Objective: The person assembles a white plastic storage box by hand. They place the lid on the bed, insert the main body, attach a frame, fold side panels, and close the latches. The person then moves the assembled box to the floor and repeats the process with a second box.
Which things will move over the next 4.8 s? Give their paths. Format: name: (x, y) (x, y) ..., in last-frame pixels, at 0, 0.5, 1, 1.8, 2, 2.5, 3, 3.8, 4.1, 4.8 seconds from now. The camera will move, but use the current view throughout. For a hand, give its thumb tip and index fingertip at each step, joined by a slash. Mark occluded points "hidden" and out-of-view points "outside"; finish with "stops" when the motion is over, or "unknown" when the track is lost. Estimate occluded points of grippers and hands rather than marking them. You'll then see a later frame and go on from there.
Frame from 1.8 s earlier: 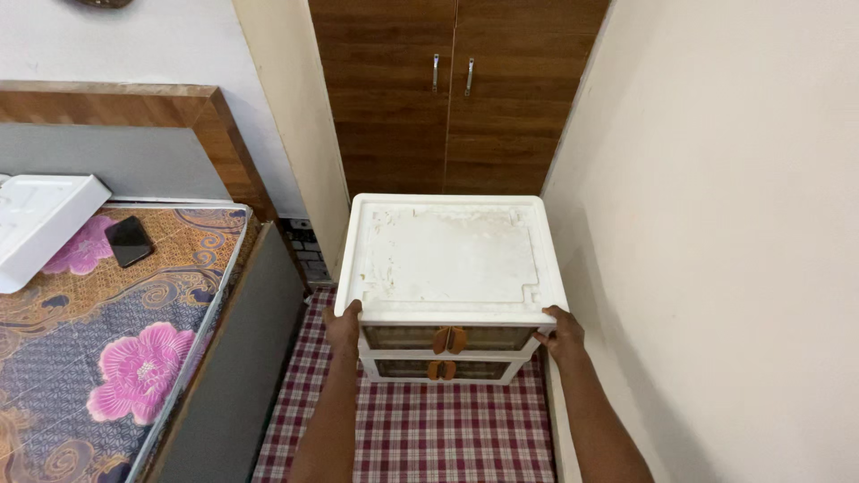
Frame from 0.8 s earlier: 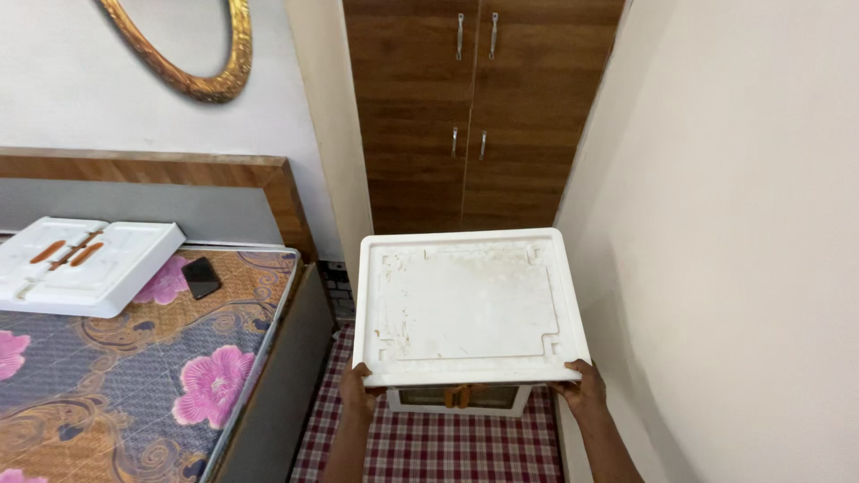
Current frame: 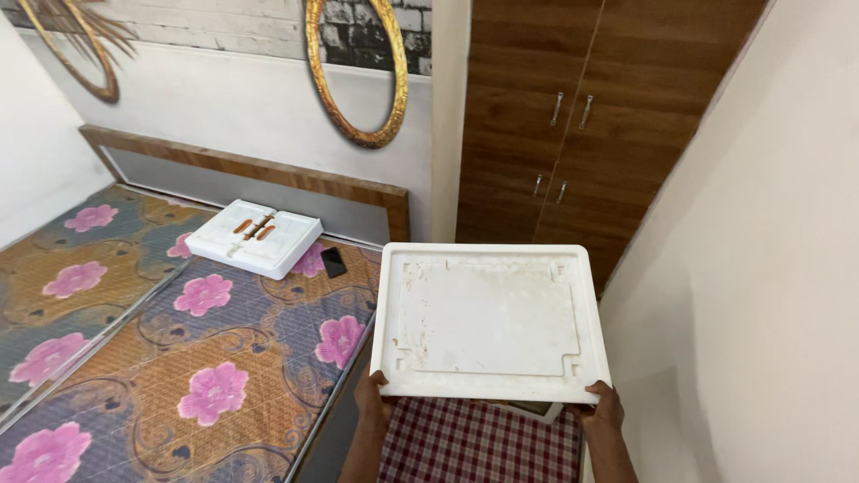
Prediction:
stained white plastic lid: (489, 319) (435, 327) (326, 320) (211, 330) (201, 335) (205, 344) (208, 349) (200, 355) stops
left hand: (384, 382)/(379, 356) (332, 421)/(325, 393) (230, 446)/(221, 415) (143, 453)/(130, 443) (138, 453)/(131, 450) (145, 453)/(137, 455) (191, 464)/(162, 436) (213, 448)/(181, 428) (209, 447)/(177, 426) (207, 441)/(182, 424)
right hand: (590, 384)/(592, 375) (551, 364)/(547, 355) (451, 336)/(453, 329) (318, 309)/(320, 307) (303, 310)/(309, 308) (305, 319)/(314, 319) (301, 334)/(300, 322) (300, 347)/(296, 336) (303, 331)/(320, 330) (293, 346)/(297, 358)

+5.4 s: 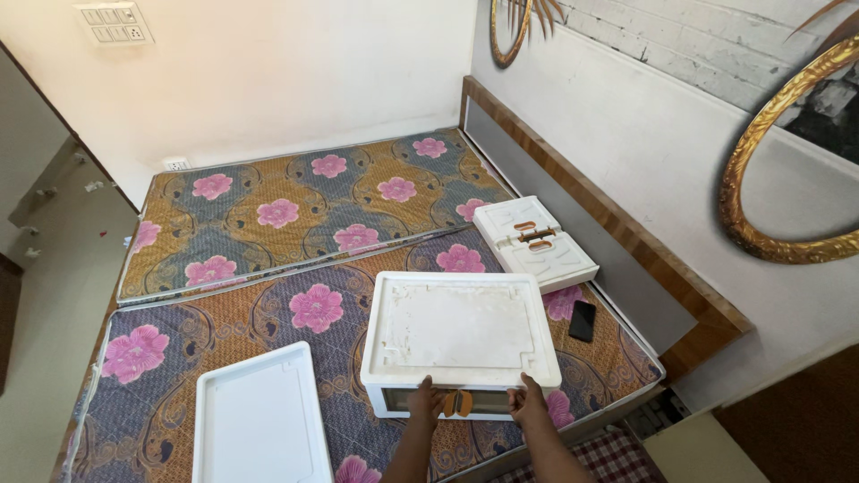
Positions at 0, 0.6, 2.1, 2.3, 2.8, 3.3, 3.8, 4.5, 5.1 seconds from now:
stained white plastic lid: (459, 327) (463, 330) (462, 324) (462, 326) (463, 329) (464, 322) (446, 302) (446, 291) (443, 344)
left hand: (430, 370)/(433, 378) (432, 367)/(429, 379) (376, 351)/(374, 349) (378, 357)/(377, 352) (381, 362)/(376, 352) (380, 359)/(374, 347) (434, 351)/(425, 340) (454, 381)/(435, 353) (407, 460)/(389, 415)
right hand: (522, 367)/(514, 382) (531, 362)/(522, 379) (550, 356)/(548, 354) (551, 356)/(548, 356) (546, 366)/(544, 356) (547, 359)/(545, 349) (534, 348)/(537, 338) (567, 371)/(550, 357) (564, 431)/(558, 399)

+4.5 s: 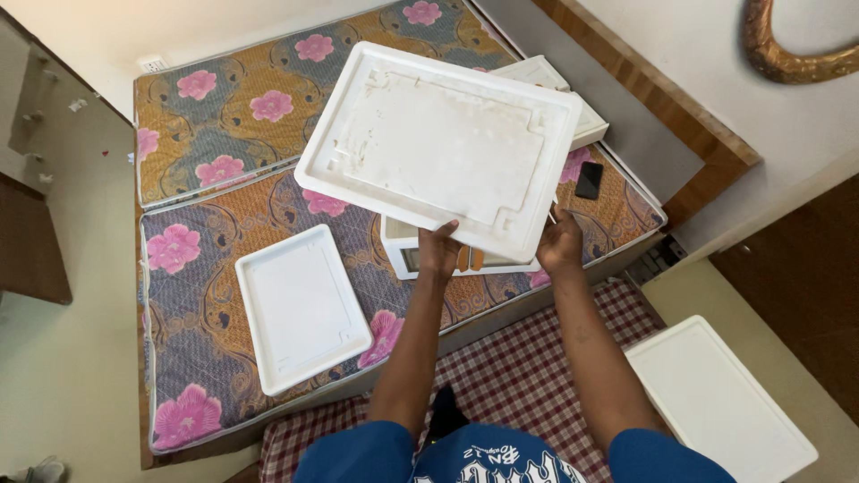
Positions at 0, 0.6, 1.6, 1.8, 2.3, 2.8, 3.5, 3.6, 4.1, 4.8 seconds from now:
stained white plastic lid: (443, 148) (444, 191) (346, 230) (324, 253) (309, 301) (313, 314) (309, 316) (302, 317) stops
left hand: (457, 226)/(438, 207) (421, 284)/(401, 255) (322, 357)/(303, 331) (294, 365)/(280, 346) (281, 408)/(274, 394) (282, 405)/(275, 394) (278, 401)/(271, 394) (274, 396)/(267, 393) (302, 352)/(300, 342) (366, 310)/(372, 303)
right hand: (560, 208)/(545, 199) (555, 253)/(551, 231) (461, 289)/(456, 280) (430, 308)/(428, 291) (386, 345)/(384, 340) (384, 357)/(384, 343) (381, 354)/(384, 349) (382, 350)/(385, 344) (415, 319)/(421, 311) (489, 303)/(493, 290)

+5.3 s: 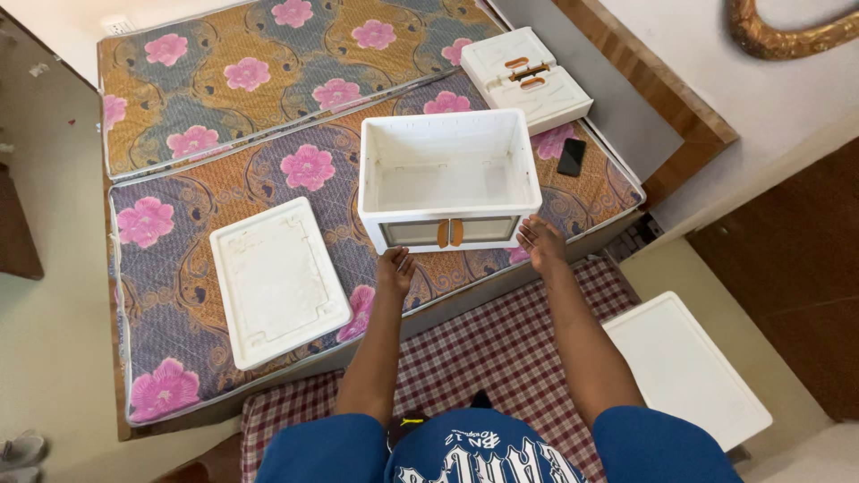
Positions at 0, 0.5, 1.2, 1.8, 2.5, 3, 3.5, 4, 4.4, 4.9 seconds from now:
left hand: (397, 245)/(401, 243) (404, 239)/(409, 237) (407, 211)/(412, 220) (417, 211)/(419, 220) (386, 213)/(384, 225) (379, 215)/(378, 222) (369, 204)/(366, 207) (361, 197)/(364, 197) (376, 205)/(363, 193) (376, 205)/(367, 192)
right hand: (532, 218)/(531, 213) (530, 212)/(528, 213) (538, 198)/(538, 204) (537, 200)/(543, 207) (543, 189)/(541, 190) stops

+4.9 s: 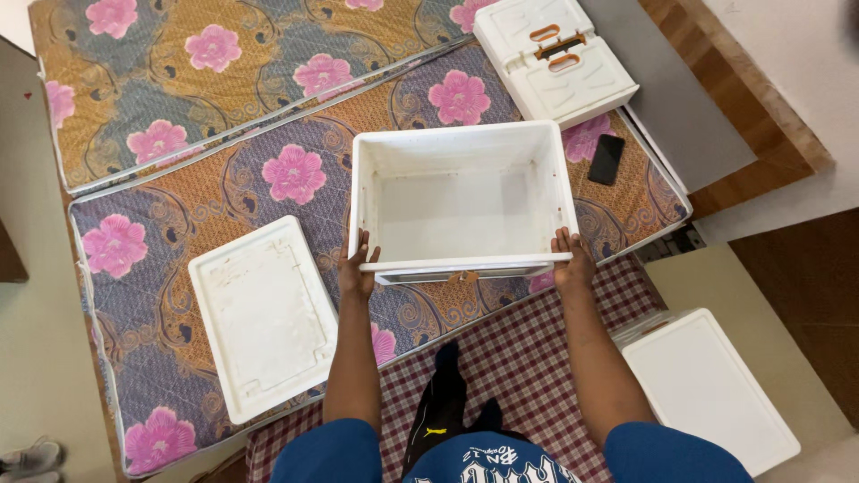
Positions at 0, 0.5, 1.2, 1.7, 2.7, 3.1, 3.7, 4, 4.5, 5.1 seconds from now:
white rectangular plastic rim frame: (462, 195) (464, 194) (467, 193) (466, 195) (465, 196) (466, 188) (465, 192) (468, 190) (447, 166) (438, 129)
left hand: (367, 247)/(356, 229) (369, 251)/(354, 230) (372, 254)/(354, 232) (370, 261)/(352, 230) (368, 262)/(348, 234) (367, 262)/(346, 235) (367, 252)/(352, 233) (365, 244)/(352, 225) (419, 221)/(402, 203) (501, 251)/(477, 220)
right hand: (578, 232)/(576, 227) (577, 232)/(575, 229) (575, 235)/(577, 228) (568, 227)/(567, 227) (567, 230)/(567, 230) (569, 227)/(570, 227) (569, 224)/(568, 229) (577, 220)/(571, 229) (570, 219)/(557, 222) (561, 233)/(549, 228)

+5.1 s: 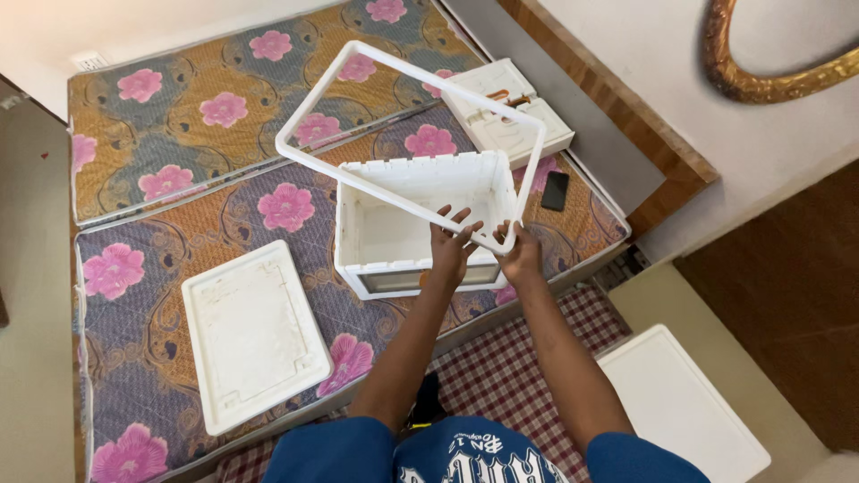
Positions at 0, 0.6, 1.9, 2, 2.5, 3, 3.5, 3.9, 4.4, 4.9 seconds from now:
white rectangular plastic rim frame: (419, 141) (451, 159) (498, 123) (501, 123) (527, 76) (539, 71) (536, 65) (531, 78) (513, 89) (509, 93)
left hand: (469, 228)/(450, 208) (430, 264)/(420, 231) (458, 263)/(445, 233) (462, 254)/(449, 225) (483, 205)/(469, 175) (511, 175)/(494, 154) (527, 158)/(507, 153) (528, 157)/(508, 154) (511, 160)/(495, 156) (510, 158)/(492, 154)
right hand: (517, 224)/(508, 222) (591, 209)/(576, 208) (621, 215)/(606, 213) (614, 210)/(609, 204) (625, 163)/(628, 156) (623, 145)/(623, 139) (614, 114)/(611, 108) (603, 124)/(601, 120) (582, 131)/(580, 128) (574, 133)/(572, 129)

